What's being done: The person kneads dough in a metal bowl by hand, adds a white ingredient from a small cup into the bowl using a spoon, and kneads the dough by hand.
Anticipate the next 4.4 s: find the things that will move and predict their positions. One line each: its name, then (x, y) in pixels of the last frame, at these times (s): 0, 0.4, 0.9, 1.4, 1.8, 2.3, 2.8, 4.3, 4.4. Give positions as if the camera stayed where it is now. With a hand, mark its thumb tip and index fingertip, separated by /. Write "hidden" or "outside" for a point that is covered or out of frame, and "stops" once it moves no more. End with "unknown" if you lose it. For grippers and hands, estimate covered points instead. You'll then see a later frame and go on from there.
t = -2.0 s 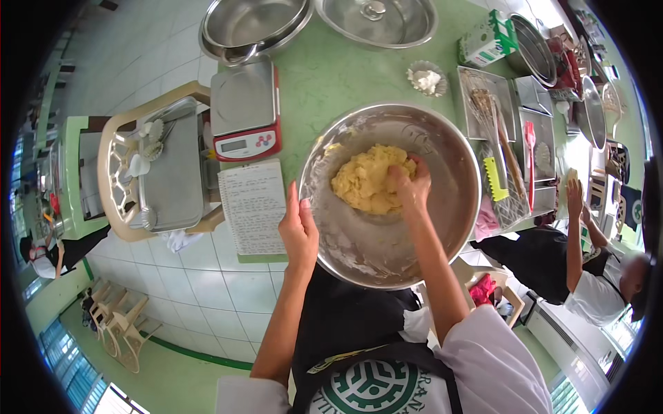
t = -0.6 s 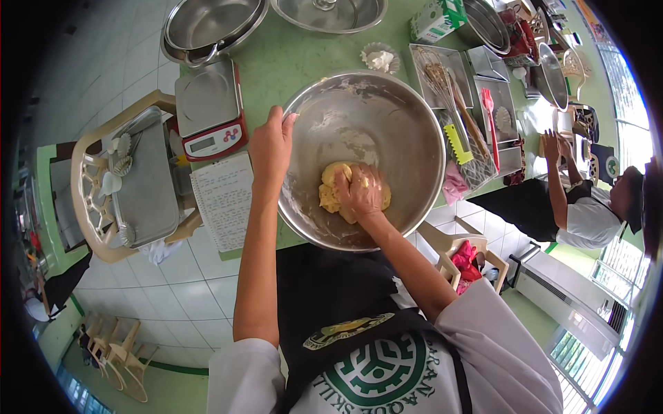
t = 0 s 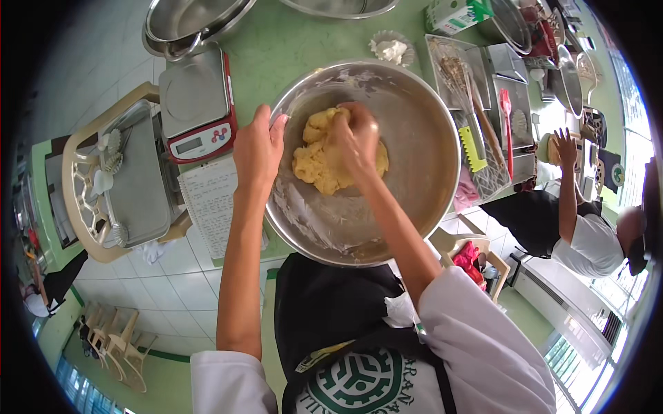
yellow dough: (334, 153) (352, 157) (350, 172) (350, 168) (340, 151) (352, 189) (359, 166) (344, 152) (342, 152)
large steel mixing bowl: (360, 162) (372, 169) (371, 168) (372, 167) (363, 164) (368, 160) (373, 165) (372, 160) (374, 156)
left hand: (284, 115)/(267, 125) (290, 116)/(276, 121) (296, 112)/(280, 112) (300, 123)/(287, 127) (280, 129)/(267, 136) (284, 123)/(271, 122) (295, 129)/(285, 131) (288, 129)/(280, 129) (287, 121)/(277, 122)
right hand: (346, 114)/(340, 115) (358, 152)/(358, 167) (328, 133)/(348, 142) (349, 123)/(356, 124) (379, 135)/(389, 132) (371, 211)/(378, 184) (342, 130)/(350, 122) (351, 94)/(350, 103) (332, 94)/(334, 106)

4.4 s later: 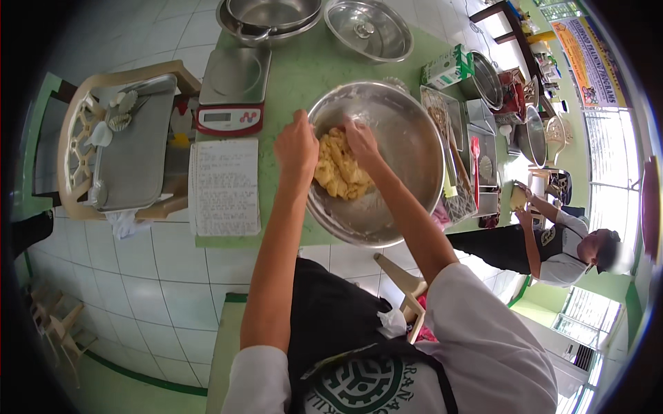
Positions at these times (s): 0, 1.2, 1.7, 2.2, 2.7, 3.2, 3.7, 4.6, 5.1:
yellow dough: (341, 165) (346, 165) (354, 180) (364, 198) (343, 193) (348, 196) (348, 196) (344, 189) (346, 179)
large steel mixing bowl: (373, 164) (372, 149) (387, 142) (383, 190) (373, 192) (372, 191) (375, 197) (375, 182) (374, 182)
left hand: (310, 122)/(302, 120) (312, 124)/(310, 123) (299, 107)/(296, 103) (325, 139)/(324, 131) (321, 137)/(313, 129) (321, 136)/(312, 128) (326, 142)/(318, 134) (311, 146)/(307, 141) (313, 145)/(310, 139)
right hand: (346, 113)/(342, 126) (348, 150)/(356, 151) (310, 107)/(315, 107) (369, 182)/(376, 186) (354, 171)/(356, 175) (332, 179)/(337, 185) (352, 183)/(357, 195) (346, 156)/(351, 165) (354, 137)/(356, 136)

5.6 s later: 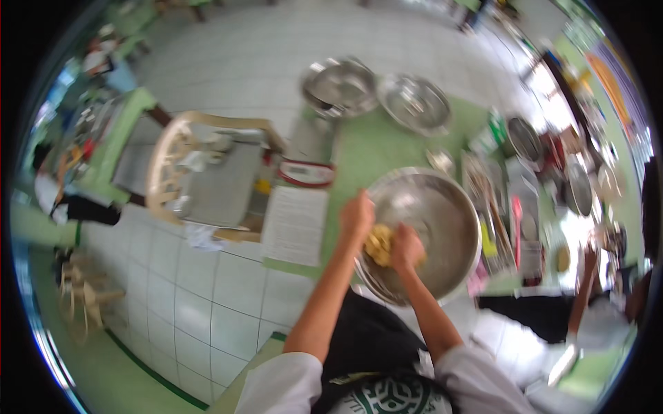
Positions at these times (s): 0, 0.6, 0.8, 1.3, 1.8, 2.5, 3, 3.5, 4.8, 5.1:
yellow dough: (385, 245) (399, 239) (412, 239) (404, 244) (402, 233) (407, 256) (406, 244) (396, 231) (394, 235) (386, 227)
left hand: (367, 201)/(362, 197) (368, 205)/(359, 202) (372, 199)/(364, 195) (373, 204)/(371, 200) (372, 203)/(367, 199) (376, 195)/(371, 191) (380, 208)/(376, 205) (369, 196)/(361, 189) (362, 206)/(355, 200) (359, 196)/(352, 192)
right hand: (397, 227)/(399, 233) (382, 213)/(384, 216) (381, 250)/(385, 245) (411, 224)/(416, 226) (397, 204)/(401, 205) (406, 237)/(416, 241) (407, 213)/(411, 208) (409, 192)/(406, 207) (435, 218)/(433, 225) (403, 195)/(399, 212)

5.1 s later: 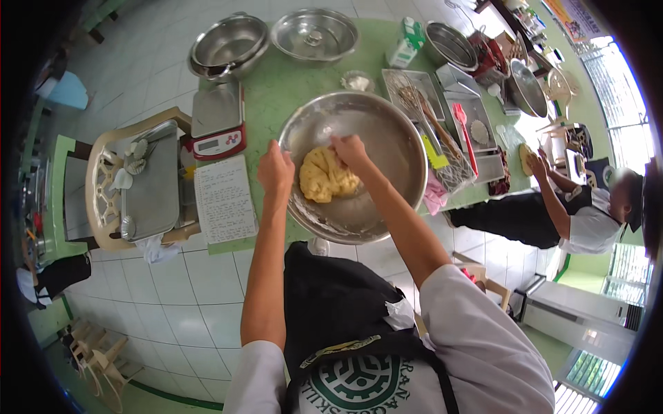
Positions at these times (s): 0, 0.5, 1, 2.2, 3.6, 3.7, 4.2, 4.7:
yellow dough: (328, 174) (348, 184) (342, 182) (337, 177) (343, 177) (354, 176) (352, 186) (345, 185)
large steel mixing bowl: (352, 167) (370, 185) (366, 175) (362, 178) (353, 176) (364, 175) (369, 186) (368, 186)
left hand: (288, 152)/(279, 150) (312, 164)/(307, 161) (307, 154)/(301, 151) (297, 163)/(285, 162) (297, 155)/(285, 151) (300, 150)/(289, 145) (310, 152)/(301, 148) (311, 149)/(301, 145)
right hand: (336, 136)/(338, 155) (349, 149)/(355, 148) (351, 153)/(356, 168) (356, 175)/(359, 158) (379, 167)/(373, 174) (389, 148)/(387, 154) (360, 162)/(363, 157) (349, 146)/(348, 160)

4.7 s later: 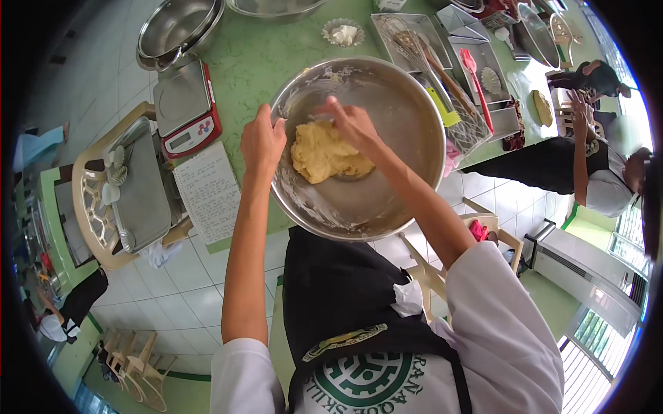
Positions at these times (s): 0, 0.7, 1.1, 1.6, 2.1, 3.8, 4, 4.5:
yellow dough: (329, 151) (336, 147) (328, 138) (327, 169) (352, 161) (343, 143) (338, 156) (346, 157)
left hand: (281, 118)/(269, 117) (281, 128)/(268, 129) (275, 126)/(263, 125) (282, 120)/(270, 108) (280, 124)/(268, 119) (293, 132)/(288, 128) (296, 121)/(291, 113) (291, 120)/(285, 105)
right hand: (325, 107)/(328, 121) (333, 101)/(338, 98) (372, 109)/(361, 116) (331, 168)/(340, 152) (350, 146)/(358, 144) (347, 107)/(346, 97) (320, 108)/(330, 116) (352, 126)/(362, 132)

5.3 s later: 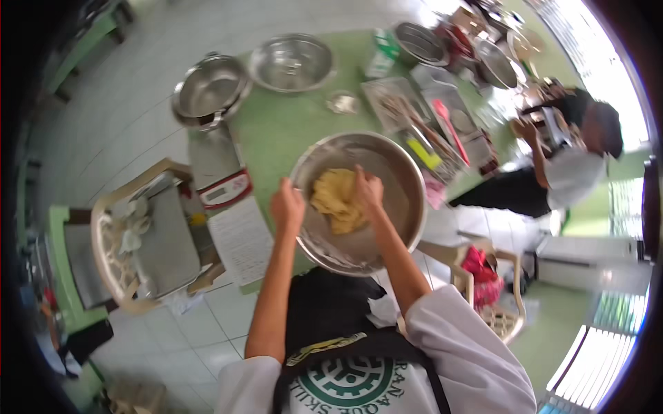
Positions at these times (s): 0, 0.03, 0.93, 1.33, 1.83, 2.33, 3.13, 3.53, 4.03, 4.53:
yellow dough: (338, 200) (342, 199) (348, 189) (372, 215) (353, 207) (361, 185) (343, 197) (351, 210) (344, 187) (340, 199)
large steel mixing bowl: (356, 203) (361, 203) (364, 188) stops
left hand: (311, 193)/(305, 190) (308, 191)/(301, 187) (306, 186)/(299, 182) (300, 176)/(291, 160) (306, 180)/(299, 163) (305, 162)/(300, 156) (301, 162)/(293, 149) (308, 164)/(301, 150) (302, 164)/(294, 153) (312, 166)/(305, 152)
right hand: (361, 169)/(361, 181) (356, 173)/(358, 185) (335, 173)/(341, 163) (380, 215)/(387, 205) (344, 188)/(353, 190) (328, 152)/(341, 139) (330, 165)/(341, 176) (352, 201)/(357, 212) (363, 162)/(368, 164) (354, 197)/(360, 182)

